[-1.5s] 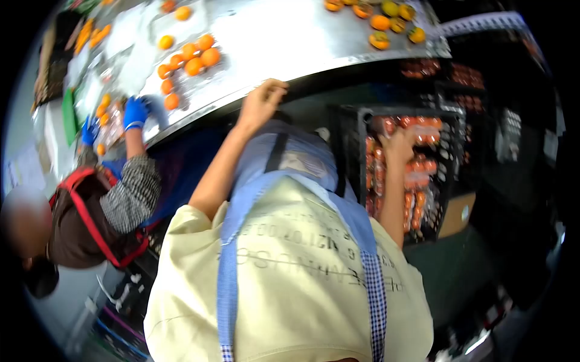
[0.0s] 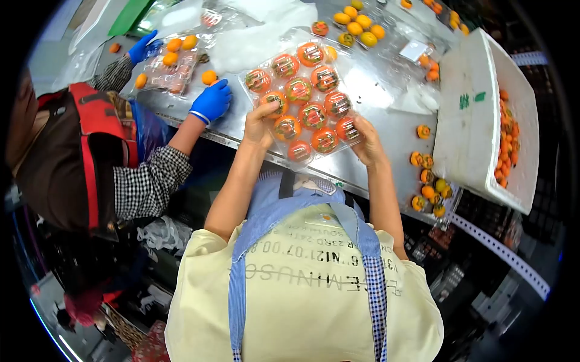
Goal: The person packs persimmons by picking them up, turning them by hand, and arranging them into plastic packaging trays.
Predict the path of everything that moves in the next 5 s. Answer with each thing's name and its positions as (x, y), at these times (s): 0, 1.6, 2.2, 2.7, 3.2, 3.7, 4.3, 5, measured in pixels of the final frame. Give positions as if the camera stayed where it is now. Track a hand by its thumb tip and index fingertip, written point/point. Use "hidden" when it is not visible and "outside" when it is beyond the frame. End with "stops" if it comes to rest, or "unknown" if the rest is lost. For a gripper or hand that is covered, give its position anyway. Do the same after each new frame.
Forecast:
clear clamshell pack of persimmons: (300, 101) (377, 106) (355, 112) (304, 111) (306, 65) (294, 94) (288, 97) (285, 96)
left hand: (276, 102)/(282, 88) (349, 101)/(359, 103) (323, 101)/(330, 107) (284, 105)/(300, 108) (292, 77)/(280, 60) (289, 106)/(295, 97) (254, 121)/(253, 115) (274, 122)/(274, 122)
right hand: (355, 117)/(343, 107) (399, 139)/(399, 121) (373, 142)/(378, 123) (330, 117)/(320, 116) (316, 124)/(318, 114) (307, 152)/(304, 146) (301, 136)/(300, 110) (276, 114)/(269, 101)

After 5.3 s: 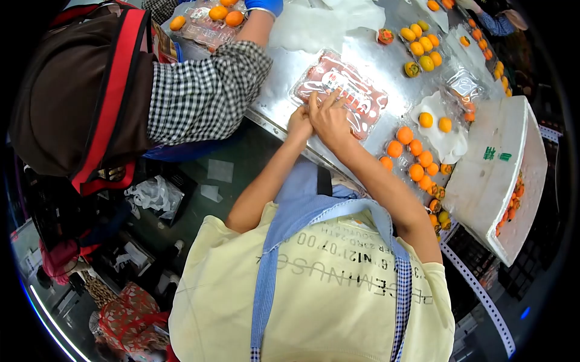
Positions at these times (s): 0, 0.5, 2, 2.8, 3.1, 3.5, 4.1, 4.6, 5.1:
red-orange persimmon with calyx: (385, 36) (385, 36) (385, 36) (385, 36) (385, 36) (385, 36) (385, 36) (385, 36) (400, 30)
left hand: (317, 112)/(316, 111) (318, 110)/(317, 110) (321, 114)/(318, 114) (319, 115)/(317, 113) (319, 115)/(315, 113) (320, 121)/(316, 120) (320, 58)/(310, 50) (324, 54)/(315, 52) (324, 53)/(315, 52)
right hand: (320, 108)/(320, 90) (318, 109)/(321, 91) (349, 138)/(357, 114) (370, 127)/(374, 110) (377, 125)/(377, 110) (421, 82)/(421, 73) (398, 51)/(401, 55) (398, 47)/(408, 46) (403, 24)/(399, 26)

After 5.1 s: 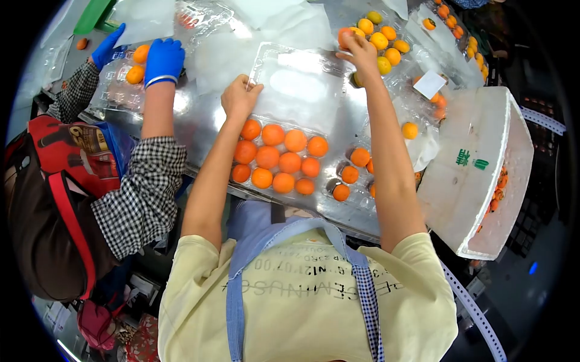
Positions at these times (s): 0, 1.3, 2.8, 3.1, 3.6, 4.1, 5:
red-orange persimmon with calyx: (346, 38) (323, 78) hidden hidden hidden hidden hidden
yellow-green persimmon: (357, 80) (357, 80) (400, 96) (343, 82) stops
deep orange persimmon: (317, 146) (317, 146) (317, 146) (317, 146) (317, 146) (333, 157) (317, 189)
left hand: (261, 88)/(251, 88) (295, 93)/(291, 75) (319, 87)/(322, 62) (324, 89)/(331, 74) (246, 150)/(247, 143) (276, 171)/(279, 167) (315, 187)/(321, 159)
right hand: (346, 33)/(344, 34) (316, 91)/(329, 74) (385, 98)/(393, 84) (338, 90)/(345, 72) (341, 130)/(349, 112) (331, 156)/(334, 139) (323, 188)/(344, 173)

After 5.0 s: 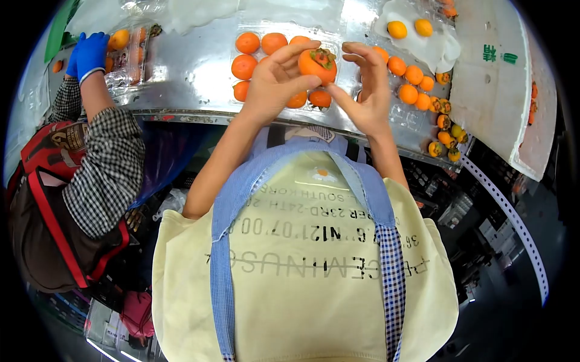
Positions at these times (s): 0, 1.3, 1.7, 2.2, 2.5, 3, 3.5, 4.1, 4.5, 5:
deep orange persimmon: (317, 66) (312, 82) (305, 82) (302, 80) (301, 79) (467, 59) hidden hidden hidden hidden
left hand: (319, 77)/(316, 45) (310, 106)/(310, 58) (280, 76)/(319, 66) (277, 62)/(321, 68) (282, 66)/(321, 75) (280, 64)/(312, 76) (292, 67)/(311, 70) (277, 59)/(293, 62) (280, 56)/(293, 60) (286, 49)/(303, 44)
right hand: (332, 79)/(351, 49) (318, 87)/(317, 54) (323, 91)/(314, 56) (314, 87)/(307, 56) (310, 88)/(307, 59) (475, 71)/(466, 48) (533, 74)/(518, 51) (293, 49)/(295, 29) (299, 45)/(298, 30) (307, 66)/(315, 29)

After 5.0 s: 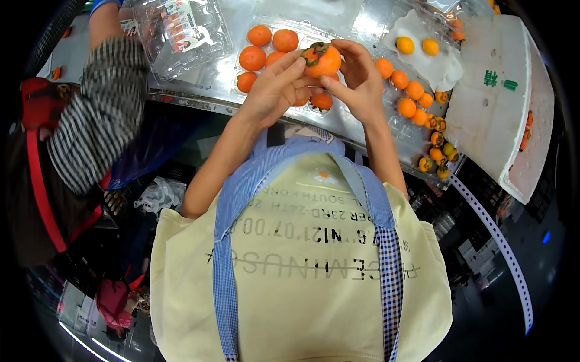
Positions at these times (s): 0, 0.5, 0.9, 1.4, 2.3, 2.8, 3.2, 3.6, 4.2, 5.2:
orange persimmon with large calyx: (321, 61) (324, 71) (319, 77) (321, 77) (322, 79) (325, 73) (323, 77) (323, 86) (324, 80) (314, 79)
left hand: (300, 59)/(318, 54) (297, 63)/(314, 52) (291, 63)/(330, 69) (304, 63)/(326, 67) (328, 104)/(326, 59) (322, 87)/(317, 49) (320, 76)/(323, 58) (314, 69)/(322, 65) (303, 67)/(330, 74) (303, 67)/(326, 66)
right hand: (320, 80)/(334, 41) (326, 94)/(334, 54) (325, 100)/(327, 55) (317, 91)/(317, 57) (330, 81)/(327, 49) (353, 70)/(316, 68) (351, 71)/(314, 74) (350, 77)/(312, 81) (317, 102)/(336, 58) (318, 99)/(330, 62)

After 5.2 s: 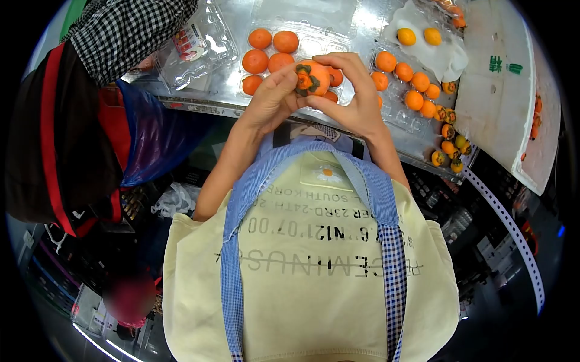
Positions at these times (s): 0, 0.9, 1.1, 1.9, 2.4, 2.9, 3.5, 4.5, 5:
orange persimmon with large calyx: (311, 79) (315, 87) (314, 79) (317, 80) (318, 74) (316, 72) (344, 50) (337, 52) (323, 72)
left hand: (294, 68)/(319, 65) (312, 106)/(321, 65) (318, 97)/(316, 54) (310, 93)/(322, 57) (306, 71)/(312, 61) (304, 67)/(309, 65) (251, 60)/(255, 54) (259, 59)/(261, 55) (303, 43)/(335, 65)
right hand: (312, 97)/(318, 60) (332, 85)/(329, 65) (329, 78)/(328, 56) (309, 97)/(313, 63) (312, 94)/(321, 56) (312, 83)/(318, 57) (339, 58)/(349, 39) (336, 60)/(338, 40) (323, 87)/(333, 47)

